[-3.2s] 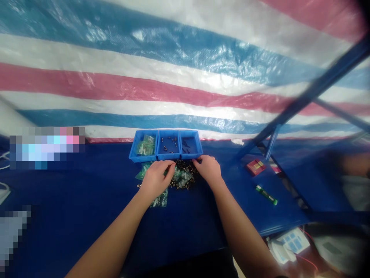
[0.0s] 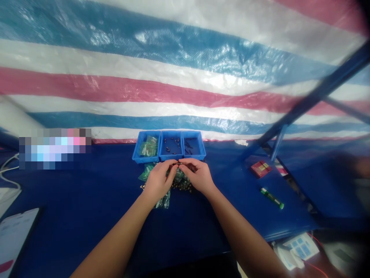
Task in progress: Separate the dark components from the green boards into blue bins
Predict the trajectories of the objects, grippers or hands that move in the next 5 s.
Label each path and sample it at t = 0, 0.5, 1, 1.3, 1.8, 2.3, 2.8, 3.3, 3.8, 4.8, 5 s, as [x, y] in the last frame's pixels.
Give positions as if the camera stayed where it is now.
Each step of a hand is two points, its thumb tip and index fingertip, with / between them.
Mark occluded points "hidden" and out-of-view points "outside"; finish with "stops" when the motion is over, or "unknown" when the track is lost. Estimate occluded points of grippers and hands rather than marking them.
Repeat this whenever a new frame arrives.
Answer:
blue bin of black and gold components: [171, 145] [171, 145] [171, 145] [171, 145] [171, 145] [171, 145] [171, 145] [171, 145] [168, 143] [164, 142] [164, 142]
pile of green boards and dark components: [179, 181] [179, 181] [179, 181] [179, 181] [179, 181] [179, 181] [179, 181] [179, 181] [169, 181] [169, 187] [171, 183]
left hand: [176, 168]/[177, 163] [175, 168]/[177, 166] [176, 168]/[178, 167] [176, 168]/[177, 165] [170, 165]/[172, 168] [173, 166]/[177, 158] [171, 165]/[176, 158] [168, 162]/[171, 156] [165, 158]/[166, 153] [158, 154]/[159, 150] [158, 154]/[158, 150]
right hand: [181, 168]/[179, 162] [181, 169]/[178, 162] [180, 168]/[178, 162] [181, 168]/[179, 162] [180, 161]/[179, 150] [203, 154]/[200, 151] [199, 157]/[197, 154] [198, 158]/[195, 154] [174, 172]/[173, 165] [159, 165]/[160, 152] [156, 160]/[157, 148]

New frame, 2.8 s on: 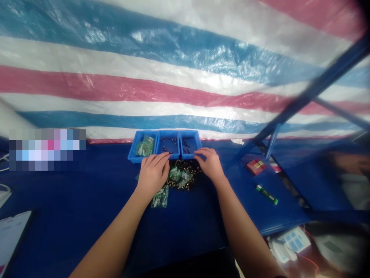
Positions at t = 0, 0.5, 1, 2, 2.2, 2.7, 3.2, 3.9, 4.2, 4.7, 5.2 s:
pile of green boards and dark components: [176, 177] [176, 177] [167, 180] [167, 186] [169, 182] [167, 188] [170, 195] [169, 196] [169, 196] [168, 197] [175, 190]
left hand: [169, 164]/[173, 158] [165, 162]/[168, 155] [162, 158]/[164, 153] [156, 154]/[156, 150] [155, 154]/[155, 150] [159, 155]/[161, 151] [161, 157]/[163, 153] [164, 159]/[167, 155] [163, 158]/[165, 153] [165, 160]/[168, 155] [146, 154]/[147, 154]
right hand: [197, 156]/[194, 153] [195, 157]/[192, 153] [172, 172]/[170, 164] [156, 165]/[158, 152] [153, 160]/[154, 147] [154, 173]/[157, 159] [159, 174]/[165, 160] [160, 180]/[167, 166] [156, 180]/[162, 161] [163, 180]/[160, 176] [178, 160]/[172, 156]

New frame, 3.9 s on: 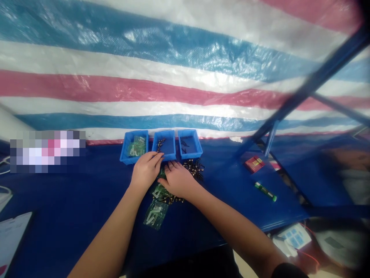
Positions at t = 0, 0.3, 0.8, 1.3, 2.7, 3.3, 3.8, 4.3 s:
blue bin of green boards: [135, 147] [135, 147] [135, 147] [135, 145] [144, 145] stops
left hand: [162, 159]/[165, 155] [161, 157]/[163, 152] [163, 159]/[165, 155] [143, 154]/[145, 153] [157, 158]/[152, 158] [156, 157]/[153, 157] [150, 155]/[151, 154] [153, 157]/[155, 157]
right hand: [158, 180]/[165, 165] [154, 179]/[160, 160] [161, 179]/[158, 175] [176, 159]/[170, 156] [180, 157]/[182, 156] [206, 148]/[203, 146] [198, 159]/[202, 159] [201, 161]/[201, 161]

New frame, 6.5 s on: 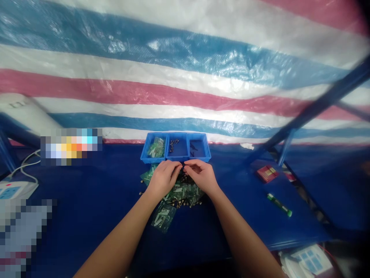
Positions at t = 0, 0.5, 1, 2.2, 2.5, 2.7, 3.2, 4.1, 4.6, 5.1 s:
left hand: [180, 170]/[182, 166] [179, 168]/[180, 166] [180, 169]/[181, 163] [179, 168]/[181, 165] [180, 169]/[180, 164] [179, 168]/[181, 165] [174, 164]/[177, 160] [169, 162]/[174, 158] [171, 162]/[176, 154] [172, 165]/[176, 161]
right hand: [187, 168]/[185, 164] [187, 167]/[186, 161] [187, 167]/[185, 163] [187, 166]/[185, 163] [187, 167]/[186, 163] [187, 166]/[186, 163] [200, 157]/[199, 152] [199, 161]/[196, 159] [199, 161]/[196, 159] [191, 170]/[186, 166]

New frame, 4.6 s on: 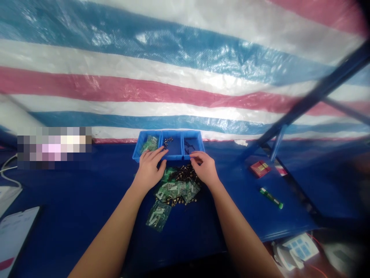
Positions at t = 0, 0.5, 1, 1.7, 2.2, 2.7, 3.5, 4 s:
left hand: [165, 161]/[169, 152] [165, 163]/[170, 160] [170, 168]/[175, 163] [174, 168]/[177, 165] stops
right hand: [194, 159]/[190, 157] [185, 168]/[180, 164] [185, 167]/[180, 164] [180, 165]/[178, 163] stops

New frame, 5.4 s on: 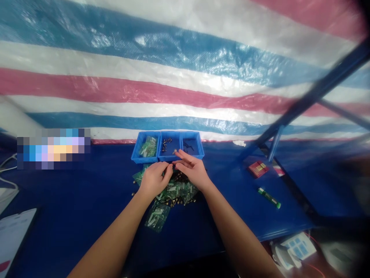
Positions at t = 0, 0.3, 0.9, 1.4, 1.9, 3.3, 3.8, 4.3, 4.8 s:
left hand: [171, 168]/[170, 172] [170, 168]/[169, 174] [170, 168]/[169, 175] [171, 168]/[169, 175] [172, 169]/[172, 174] [174, 168]/[174, 166] stops
right hand: [178, 165]/[177, 155] [195, 159]/[192, 158] [209, 165]/[209, 163] [205, 167]/[204, 167] [201, 169]/[199, 169] [179, 167]/[177, 165] stops

